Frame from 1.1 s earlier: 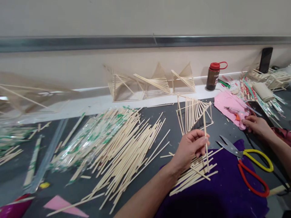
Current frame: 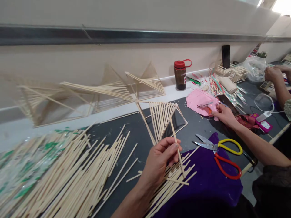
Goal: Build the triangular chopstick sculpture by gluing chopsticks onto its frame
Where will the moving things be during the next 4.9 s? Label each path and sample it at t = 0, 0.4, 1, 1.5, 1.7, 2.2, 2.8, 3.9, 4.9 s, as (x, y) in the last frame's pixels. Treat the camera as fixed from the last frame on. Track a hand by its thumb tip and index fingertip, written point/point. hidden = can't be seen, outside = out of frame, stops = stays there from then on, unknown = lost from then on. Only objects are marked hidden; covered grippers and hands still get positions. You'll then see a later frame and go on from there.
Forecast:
pink hot glue gun: (211, 105) (210, 103) (190, 89) (187, 99) (187, 100) (188, 102) stops
single wooden chopstick: (177, 147) (177, 146) (172, 148) (167, 146) (164, 143) stops
left hand: (180, 143)/(180, 143) (181, 143)/(179, 144) (175, 141)/(174, 142) (167, 138)/(167, 139) (165, 138)/(166, 138) (164, 138)/(169, 136) (167, 138)/(171, 137) (169, 139)/(173, 138) (166, 138)/(171, 137)
right hand: (211, 113)/(215, 112) (211, 114)/(215, 110) (194, 97)/(192, 103) (188, 108)/(189, 113) (186, 110)/(182, 115) (189, 113)/(187, 115) (189, 116)/(192, 120) (190, 116)/(196, 121) (190, 118)/(194, 122)

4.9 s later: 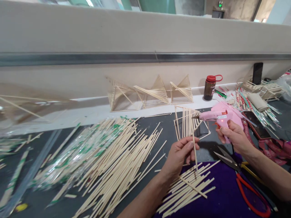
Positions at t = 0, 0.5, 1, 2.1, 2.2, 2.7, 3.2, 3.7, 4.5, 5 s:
pink hot glue gun: (219, 114) (219, 114) (219, 114) (220, 114) (220, 114) (220, 114) (219, 114) (219, 119) (210, 133) (210, 133)
single wooden chopstick: (195, 145) (195, 145) (195, 145) (195, 146) (195, 146) (195, 146) (195, 146) (173, 129) (150, 121) (151, 122)
left hand: (196, 142)/(199, 141) (198, 142)/(200, 142) (198, 142)/(200, 142) (197, 142)/(200, 142) (197, 142)/(200, 142) (197, 142)/(199, 142) (197, 142)/(199, 142) (176, 128)/(177, 127) (155, 120)/(156, 119) (155, 121)/(156, 120)
right hand: (220, 127)/(221, 132) (220, 127)/(219, 130) (220, 129)/(221, 133) (219, 128)/(222, 132) (219, 128)/(222, 132) (220, 128)/(223, 134) (220, 128)/(225, 135) (220, 132)/(216, 133) (213, 147)/(217, 152) (213, 148)/(219, 154)

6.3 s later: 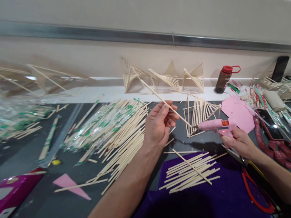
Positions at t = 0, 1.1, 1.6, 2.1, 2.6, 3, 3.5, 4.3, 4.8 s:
pink hot glue gun: (220, 125) (228, 119) (240, 108) (237, 108) (237, 107) (238, 104) (244, 107) (260, 112) (257, 111)
single wooden chopstick: (166, 104) (176, 108) (202, 129) (203, 130) (203, 130) (200, 127) (198, 122) stops
left hand: (171, 104)/(171, 104) (181, 108)/(180, 109) (204, 129)/(205, 131) (204, 129)/(205, 131) (205, 130)/(205, 132) (202, 127)/(202, 128) (203, 126)/(201, 126) stops
right hand: (222, 139)/(227, 145) (227, 131)/(225, 136) (239, 125)/(230, 126) (235, 125)/(233, 130) (236, 124)/(235, 132) (241, 115)/(232, 120) (248, 128)/(237, 118) (258, 129)/(256, 119) (261, 123)/(255, 114)

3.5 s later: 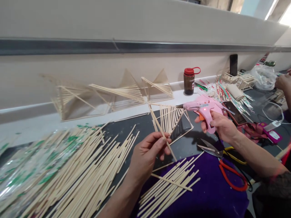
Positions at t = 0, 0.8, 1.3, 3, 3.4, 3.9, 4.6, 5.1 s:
pink hot glue gun: (203, 107) (223, 106) (220, 106) (214, 110) hidden hidden hidden hidden
single wooden chopstick: (163, 134) (165, 135) (162, 134) (136, 126) (143, 126) (147, 125) (157, 124) (156, 125)
left hand: (168, 137)/(168, 136) (169, 137)/(168, 136) (167, 136)/(167, 135) (144, 129)/(145, 128) (149, 131)/(150, 129) (151, 132)/(153, 128) (159, 145)/(161, 139) (161, 148)/(165, 140)
right hand: (210, 126)/(201, 118) (224, 122)/(221, 113) (225, 115)/(220, 108) (216, 115)/(218, 116) (182, 120)/(180, 118) (140, 115)/(143, 119) (149, 113)/(152, 115) (147, 115)/(152, 118)

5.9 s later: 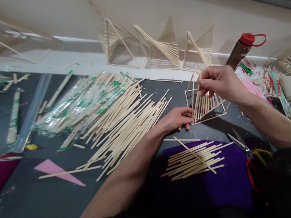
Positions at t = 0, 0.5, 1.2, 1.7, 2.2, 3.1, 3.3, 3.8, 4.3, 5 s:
left hand: (194, 122)/(196, 118) (195, 121)/(196, 118) (195, 120)/(195, 118) (195, 120)/(195, 118) (195, 120)/(195, 118) (197, 120)/(196, 118) (196, 114)/(195, 113) (196, 109)/(194, 111) stops
right hand: (195, 83)/(201, 86) (196, 85)/(201, 86) (201, 84)/(203, 88) (198, 84)/(200, 89) (198, 83)/(198, 90) (198, 83)/(198, 90) (198, 83)/(198, 89) (197, 82)/(199, 90) (197, 76)/(197, 76) (195, 69)/(189, 71)

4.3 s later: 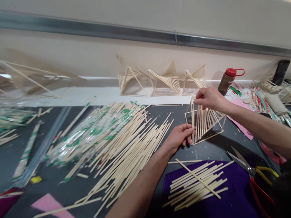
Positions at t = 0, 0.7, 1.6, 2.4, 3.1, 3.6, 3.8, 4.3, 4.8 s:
single wooden chopstick: (193, 120) (193, 120) (193, 120) (193, 120) (194, 119) (194, 118) (193, 119) (194, 114) (195, 114)
left hand: (197, 128)/(195, 131) (196, 128)/(195, 130) (197, 128)/(196, 131) (196, 129)/(195, 130) (198, 132)/(196, 130) (197, 131)/(196, 129) (195, 128)/(193, 127) (193, 123)/(192, 121) (192, 123)/(193, 120)
right hand: (195, 102)/(195, 101) (193, 96)/(189, 98) (193, 97)/(189, 98) (202, 91)/(198, 93) (248, 127)/(245, 132) (233, 124)/(228, 120) (227, 124)/(222, 119) (221, 130)/(219, 132) (220, 134)/(217, 137)

